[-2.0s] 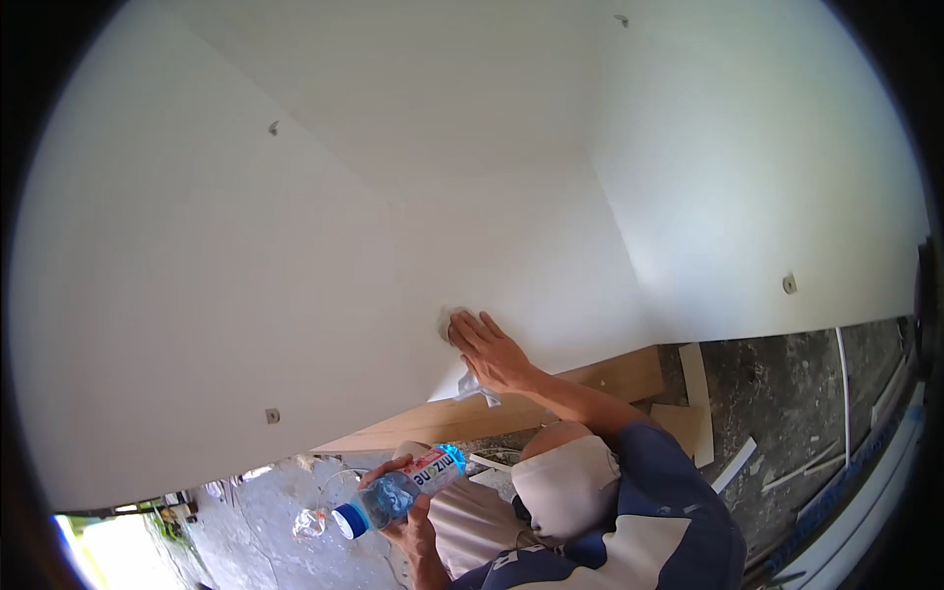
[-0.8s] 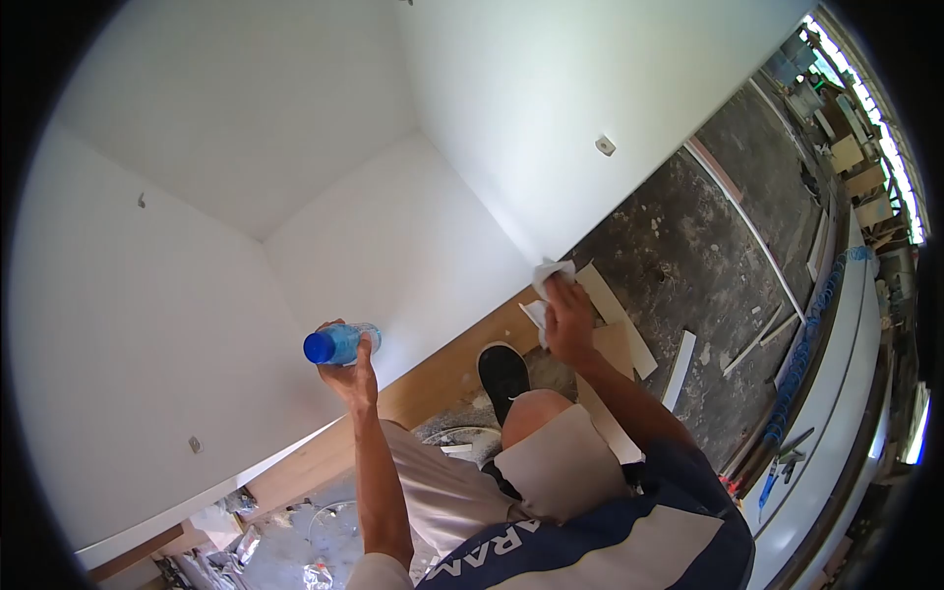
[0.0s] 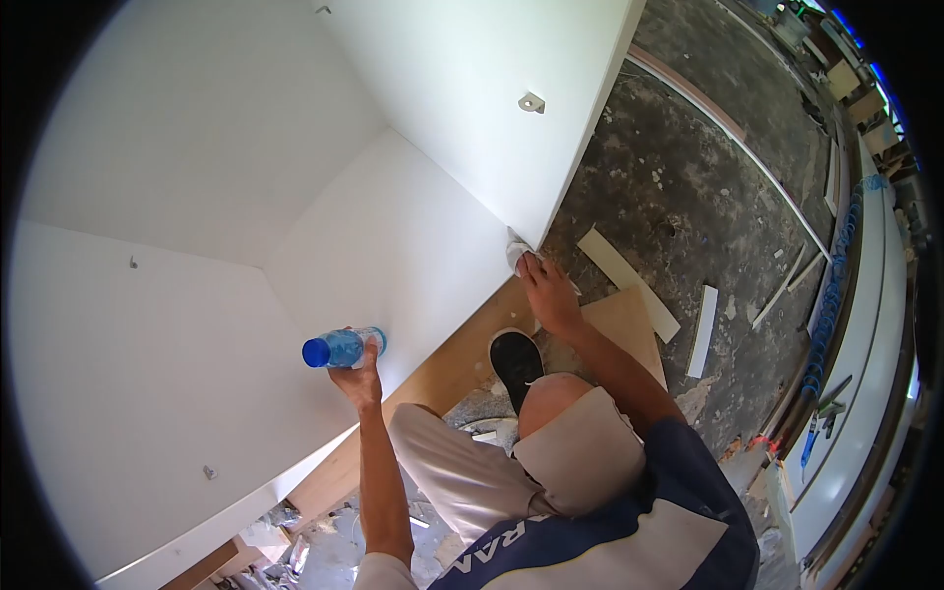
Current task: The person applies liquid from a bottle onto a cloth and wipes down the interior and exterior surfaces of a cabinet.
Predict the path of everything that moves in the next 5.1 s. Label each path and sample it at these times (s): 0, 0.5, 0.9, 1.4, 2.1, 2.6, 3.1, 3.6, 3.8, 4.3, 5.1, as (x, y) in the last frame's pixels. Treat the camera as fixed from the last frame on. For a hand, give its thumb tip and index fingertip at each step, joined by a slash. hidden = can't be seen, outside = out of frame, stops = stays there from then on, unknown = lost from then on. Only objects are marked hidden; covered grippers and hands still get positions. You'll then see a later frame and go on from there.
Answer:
grayish-white cloth: (521, 257) (496, 286) (482, 293) (485, 297) (470, 298) (515, 260) (481, 293) (483, 302) (482, 301) (473, 310) (487, 298)
right hand: (523, 295)/(518, 267) (500, 310)/(493, 289) (509, 312)/(494, 289) (516, 311)/(495, 288) (486, 322)/(485, 295) (509, 301)/(507, 271) (501, 317)/(499, 281) (493, 299)/(496, 286) (491, 294)/(496, 295) (499, 286)/(495, 297) (509, 273)/(508, 281)

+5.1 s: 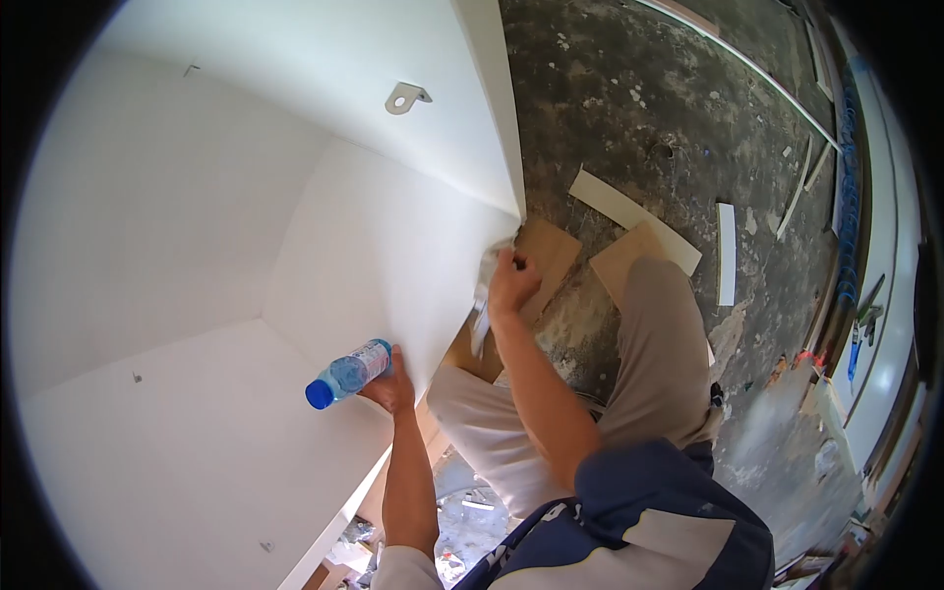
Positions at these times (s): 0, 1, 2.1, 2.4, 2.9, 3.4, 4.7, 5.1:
grayish-white cloth: (488, 283) (476, 304) (488, 277) (479, 299) (474, 301) (489, 280) (477, 302) (486, 281)
right hand: (503, 249)/(506, 257) (496, 259)/(498, 268) (504, 242)/(507, 254) (497, 255)/(500, 268) (492, 267)/(494, 278) (501, 246)/(504, 258) (495, 259)/(500, 272) (498, 256)/(501, 269)

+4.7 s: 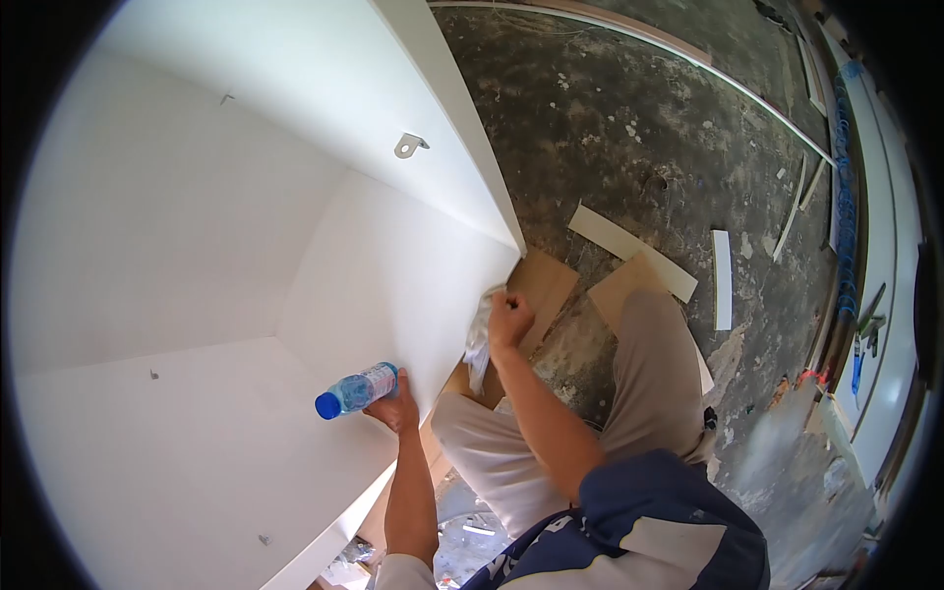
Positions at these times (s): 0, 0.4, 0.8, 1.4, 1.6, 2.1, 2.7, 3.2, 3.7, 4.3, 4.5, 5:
plastic bottle with blue cap: hidden (357, 390) (358, 389) (357, 390) (358, 390) (358, 391) (360, 390) (361, 389) (370, 381) stops
grayish-white cloth: (481, 327) (489, 308) (479, 325) (488, 309) (488, 320) (479, 328) (500, 282) (495, 288) (394, 96) hidden hidden hidden
right hand: (498, 287)/(502, 300) (501, 285)/(504, 297) (494, 296)/(497, 309) (498, 293)/(503, 299) (499, 301)/(502, 294) (489, 310)/(488, 308) (506, 275)/(507, 271) (506, 268)/(508, 269) (412, 94)/(419, 50) unknown

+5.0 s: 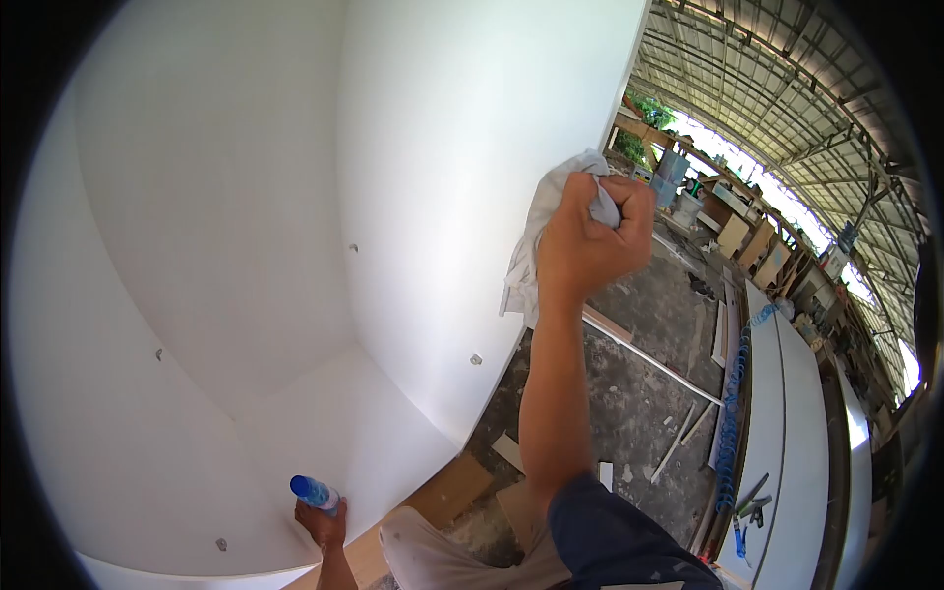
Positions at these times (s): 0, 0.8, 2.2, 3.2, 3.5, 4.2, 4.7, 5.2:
grayish-white cloth: (549, 221) (540, 258) (538, 263) (505, 353) (596, 122) (591, 140) (560, 212) (542, 237)
right hand: (584, 198)/(592, 209) (572, 225)/(580, 235) (567, 236)/(576, 246) (522, 334)/(529, 343) (622, 52)/(632, 67) (604, 80)/(620, 102) (572, 165)/(595, 179) (515, 279)/(532, 236)

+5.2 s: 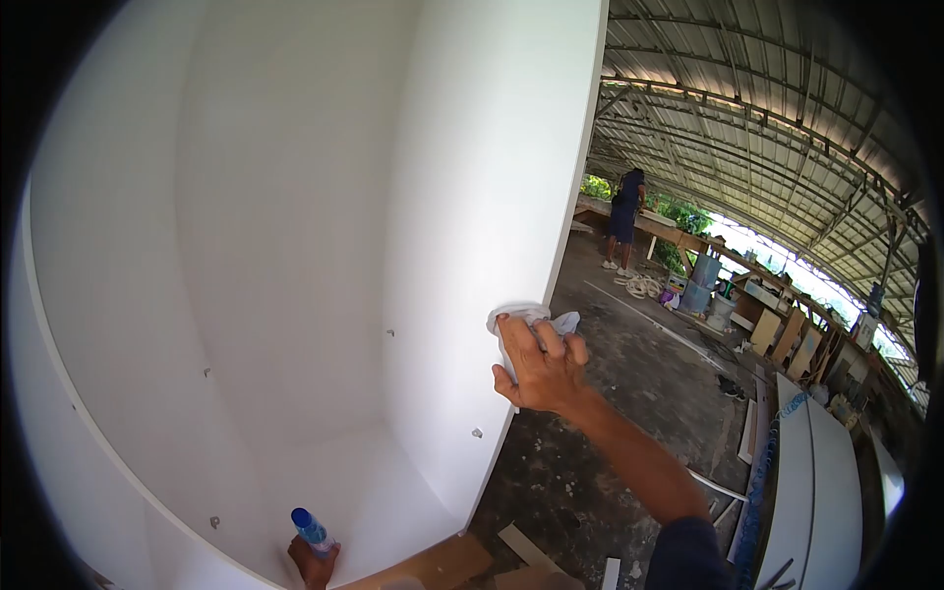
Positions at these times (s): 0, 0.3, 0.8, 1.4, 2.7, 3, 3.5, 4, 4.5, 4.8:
plastic bottle with blue cap: (311, 531) (312, 528) (321, 553) (196, 460) (256, 67) (338, 28) (396, 26) (401, 13) (441, 15) (464, 10)
grayish-white cloth: (524, 324) (520, 342) outside outside (551, 111) (565, 75) (551, 91) (556, 95) (581, 99) (580, 72)
left hand: (336, 550)/(311, 537) (336, 548)/(310, 533) (397, 578)/(338, 557) (283, 522)/(232, 475) (222, 62)/(243, 70) (252, 25)/(316, 22) outside/(336, 10) outside outside outside
right hand: (500, 356)/(516, 323) (522, 358)/(514, 335) outside outside (613, 98)/(579, 116) (577, 63)/(553, 94) (542, 78)/(519, 92) (547, 81)/(517, 92) (594, 98)/(547, 104) (571, 75)/(568, 81)

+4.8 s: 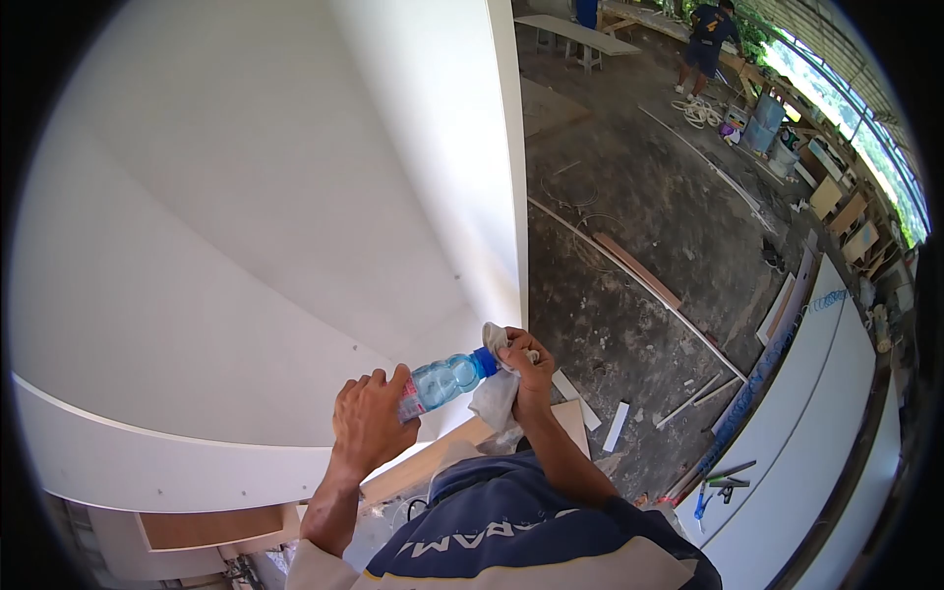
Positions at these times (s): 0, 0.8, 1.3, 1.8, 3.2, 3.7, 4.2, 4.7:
plastic bottle with blue cap: (443, 382) (444, 348) (413, 229) (403, 205) (416, 222) (417, 220) (420, 225) (411, 223)
grayish-white cloth: (499, 376) (487, 355) hidden hidden outside outside hidden outside
left hand: (405, 418)/(402, 376) (416, 392)/(407, 349) (429, 276)/(409, 238) (416, 247)/(406, 214) (418, 262)/(421, 226) stops
right hand: (502, 350)/(502, 346) (504, 314)/(495, 298) unknown

